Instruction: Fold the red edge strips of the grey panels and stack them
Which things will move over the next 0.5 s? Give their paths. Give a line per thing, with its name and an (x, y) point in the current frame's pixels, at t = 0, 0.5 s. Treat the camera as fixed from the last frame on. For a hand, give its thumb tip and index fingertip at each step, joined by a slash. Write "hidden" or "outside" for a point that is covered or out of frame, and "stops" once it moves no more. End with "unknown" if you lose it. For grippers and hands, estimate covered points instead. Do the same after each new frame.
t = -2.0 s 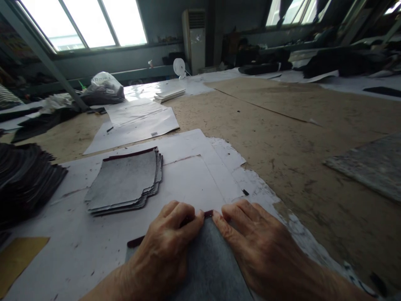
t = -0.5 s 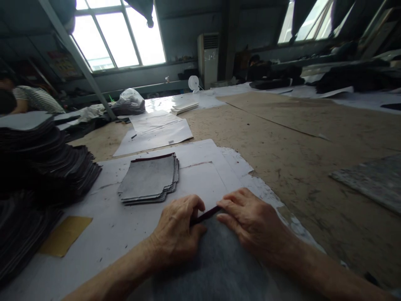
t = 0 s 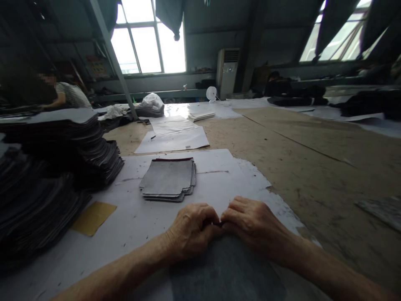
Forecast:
grey panel with red edge strip: (222, 268) (189, 231)
left hand: (221, 231)/(219, 229) (169, 216)/(168, 228)
right hand: (226, 220)/(226, 227) (213, 203)/(220, 209)

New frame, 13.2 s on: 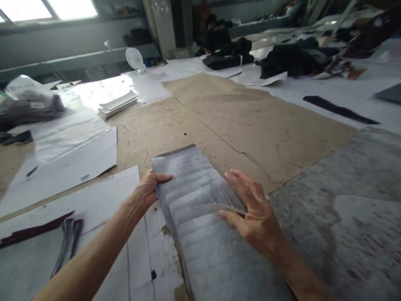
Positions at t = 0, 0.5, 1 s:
fanned bunch of grey panels: (204, 232) (200, 228) (197, 224)
right hand: (224, 207)/(223, 178) (220, 204)/(210, 192) (218, 204)/(211, 188)

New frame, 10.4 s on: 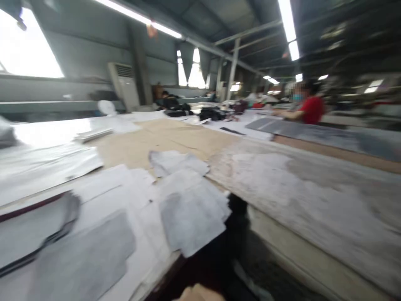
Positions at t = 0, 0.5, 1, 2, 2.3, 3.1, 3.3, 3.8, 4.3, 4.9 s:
grey panel with red edge strip: (85, 258) (114, 251) outside outside outside outside outside outside outside outside

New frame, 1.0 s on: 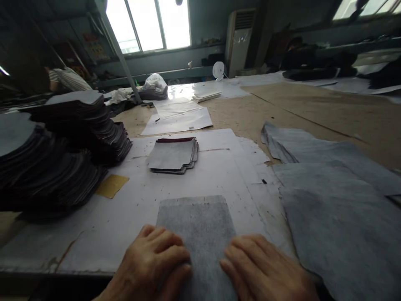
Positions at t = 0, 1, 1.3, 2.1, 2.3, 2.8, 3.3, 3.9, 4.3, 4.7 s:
grey panel with red edge strip: (197, 244) (194, 257) (193, 260) (193, 266) (194, 266) (200, 263) (204, 263) (213, 264) (201, 262) (203, 261)
left hand: (185, 260)/(192, 260) (217, 203)/(223, 193) (215, 202)/(226, 204) (221, 206)/(228, 204) (220, 205)/(225, 210) (194, 203)/(210, 200) (198, 207)/(208, 202) (199, 208)/(208, 204) (182, 202)/(195, 200) (172, 204)/(185, 202)
right hand: (233, 249)/(222, 244) (238, 246)/(222, 228) (239, 243)/(224, 228) (240, 227)/(229, 219) (240, 216)/(227, 200) (239, 221)/(224, 201) (229, 217)/(218, 203) (229, 203)/(220, 189) (214, 213)/(204, 204) (210, 215)/(198, 202)

